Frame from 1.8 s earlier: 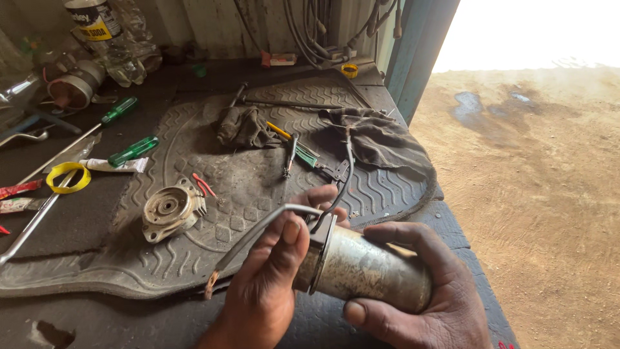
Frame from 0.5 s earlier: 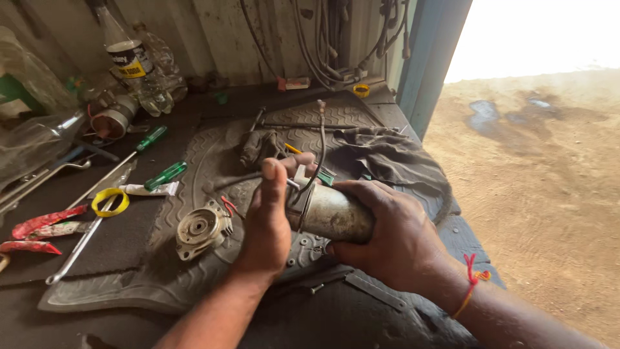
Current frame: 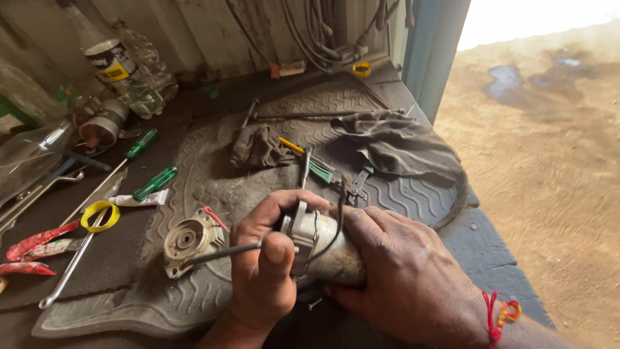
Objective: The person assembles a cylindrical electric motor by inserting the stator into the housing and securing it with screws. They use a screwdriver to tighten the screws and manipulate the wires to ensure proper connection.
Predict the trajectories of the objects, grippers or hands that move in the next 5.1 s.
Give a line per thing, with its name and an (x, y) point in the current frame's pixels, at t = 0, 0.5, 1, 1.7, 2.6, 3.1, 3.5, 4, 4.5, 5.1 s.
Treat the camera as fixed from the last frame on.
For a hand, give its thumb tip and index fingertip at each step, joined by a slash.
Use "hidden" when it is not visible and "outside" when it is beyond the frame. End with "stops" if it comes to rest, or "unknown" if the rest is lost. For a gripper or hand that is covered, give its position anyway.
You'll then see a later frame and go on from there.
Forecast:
cylindrical metal motor with wires: (327, 247) (331, 256) (339, 259) (337, 235) (359, 195) (326, 198) (316, 186) (307, 190) (295, 195) (292, 189)
left hand: (273, 246)/(318, 206) (311, 287)/(326, 213) (328, 260)/(331, 213) (298, 196)/(340, 179) (365, 175)/(386, 49) (307, 175)/(339, 93) (320, 219)/(314, 136) (282, 181)/(292, 140) (252, 144)/(294, 146) (250, 147)/(275, 142)
right hand: (334, 294)/(335, 217) (339, 296)/(335, 231) (345, 301)/(342, 239) (335, 283)/(346, 213) (321, 233)/(323, 159) (322, 230)/(319, 167) (320, 235)/(308, 179) (324, 217)/(323, 132) (309, 197)/(311, 137) (290, 229)/(317, 152)

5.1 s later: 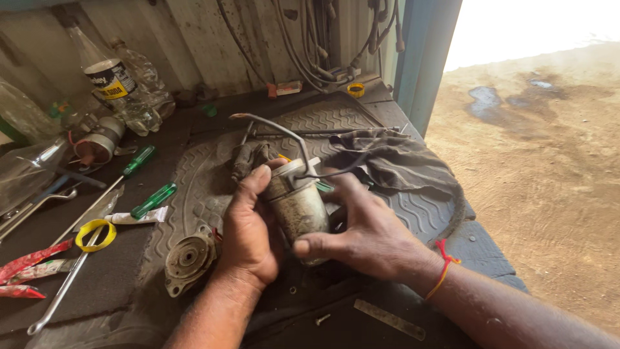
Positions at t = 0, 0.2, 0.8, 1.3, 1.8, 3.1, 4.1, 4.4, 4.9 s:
cylindrical metal motor with wires: (298, 208) (289, 208) (306, 215) (304, 222) (308, 220) (317, 211) (321, 224) stops
left hand: (258, 169)/(281, 164) (248, 173)/(271, 163) (249, 184)/(288, 187) (253, 186)/(289, 203) (248, 185)/(292, 186) (241, 188)/(283, 142) (278, 175)/(287, 158) (280, 170)/(283, 161) (291, 174)/(291, 156)
right hand: (298, 248)/(321, 173) (287, 266)/(308, 203) (299, 246)/(312, 197) (299, 259)/(309, 199) (308, 245)/(308, 214) (343, 192)/(313, 221) (325, 252)/(324, 243) (322, 248)/(324, 238) (316, 260)/(325, 242)

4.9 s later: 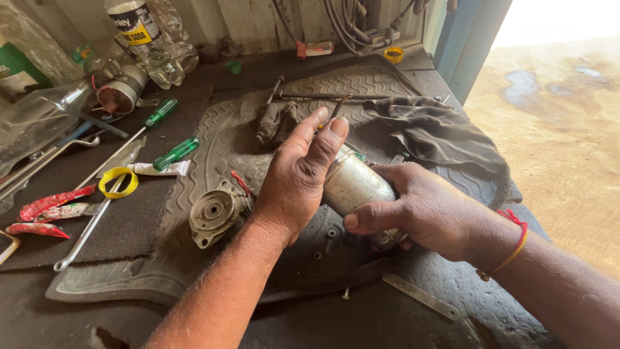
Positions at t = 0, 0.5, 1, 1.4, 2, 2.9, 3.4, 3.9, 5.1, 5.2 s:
cylindrical metal motor with wires: (356, 189) (351, 189) (351, 187) (351, 178) (351, 190) (367, 202) (357, 194) (283, 161) (284, 173) (288, 177)
left hand: (337, 125)/(328, 112) (320, 131)/(317, 103) (316, 134)/(313, 71) (323, 142)/(309, 86) (359, 184)/(347, 131) (374, 192)/(374, 145) (358, 184)/(348, 121) (283, 141)/(246, 109) (272, 122)/(262, 123) (267, 120)/(262, 124)
right hand: (352, 223)/(357, 207) (346, 231)/(343, 199) (338, 245)/(351, 174) (330, 228)/(356, 175) (357, 199)/(379, 129) (378, 184)/(377, 138) (385, 162)/(381, 123) (391, 181)/(392, 173) (351, 267)/(353, 257) (366, 228)/(368, 219)

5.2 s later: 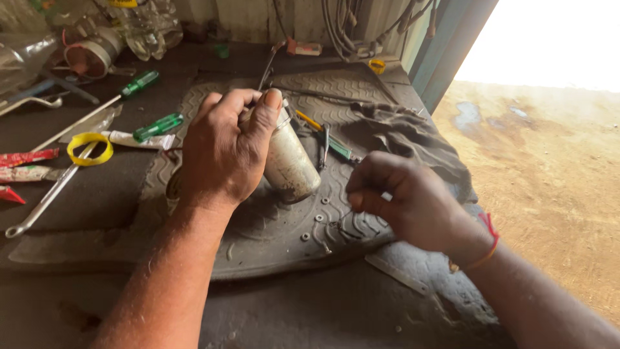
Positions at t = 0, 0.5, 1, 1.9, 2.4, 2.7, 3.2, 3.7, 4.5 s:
cylindrical metal motor with wires: (285, 155) (284, 159) (289, 164) (194, 110) (84, 93) (102, 101) (120, 102) (264, 148) (279, 170)
round metal end cap with red wire: (208, 189) (208, 189) (208, 189) (208, 189) (208, 189) (195, 191) (247, 97) hidden hidden
left hand: (278, 97)/(262, 103) (272, 93)/(261, 112) (279, 98)/(257, 116) (104, 61)/(124, 57) outside outside/(9, 65) (16, 72)/(27, 58) (238, 90)/(240, 91) (279, 109)/(281, 116)
right hand: (350, 208)/(352, 201) (314, 250)/(300, 233) (398, 164)/(386, 156) (373, 161)/(371, 150) (338, 164)/(331, 154) (209, 221)/(200, 157) (243, 106)/(267, 106) (343, 171)/(344, 164) (337, 174)/(338, 166)

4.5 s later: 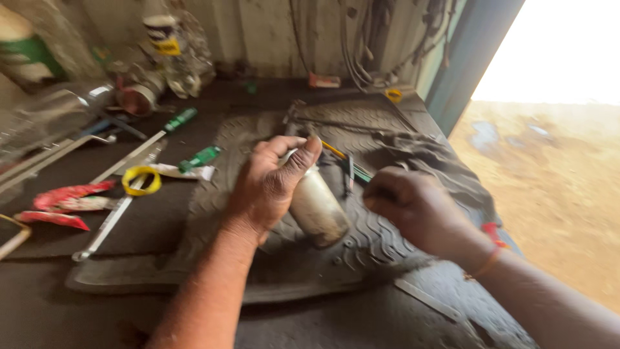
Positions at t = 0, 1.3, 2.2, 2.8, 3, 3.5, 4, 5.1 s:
cylindrical metal motor with wires: (313, 201) (324, 193) (327, 195) (327, 199) stops
small silver screw: hidden hidden (344, 182) (335, 172) (336, 171) stops
left hand: (315, 146)/(314, 150) (320, 154)/(318, 148) (324, 158)/(321, 153) (333, 172)/(331, 164) (333, 175)/(333, 166) (333, 182)/(331, 172) (337, 185)/(332, 171) (342, 183)/(333, 170)
right hand: (367, 204)/(367, 196) (382, 174)/(377, 151) (352, 182)/(354, 159) (342, 174)/(349, 153) (343, 173)/(349, 150) (343, 180)/(348, 151) (345, 182)/(349, 151) (346, 175)/(352, 147)

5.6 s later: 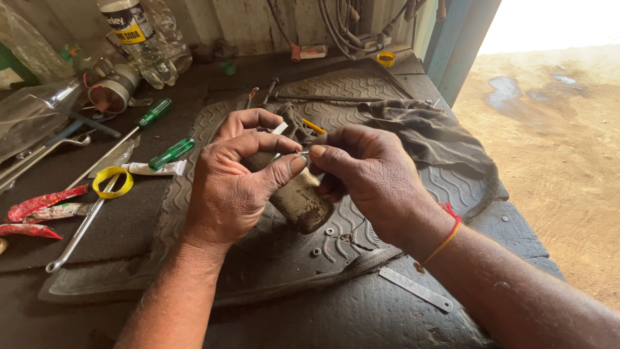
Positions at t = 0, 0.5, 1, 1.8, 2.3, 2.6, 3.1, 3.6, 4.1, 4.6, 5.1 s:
small silver screw: (304, 153) (307, 153) (307, 160) (291, 155) (292, 156) (292, 157) (291, 156) (289, 154) (294, 151) stops
left hand: (303, 165)/(297, 149) (308, 168)/(302, 150) (311, 175)/(306, 151) (273, 167)/(278, 122) (277, 169)/(279, 122) (277, 170)/(277, 120) (277, 170)/(278, 120) (278, 171)/(280, 120) stops
right hand: (316, 150)/(314, 153) (319, 154)/(317, 158) (318, 158)/(316, 166) (300, 165)/(300, 156) (297, 163)/(301, 152) (298, 163)/(299, 155) (297, 160)/(301, 156) (295, 159)/(304, 153) stops

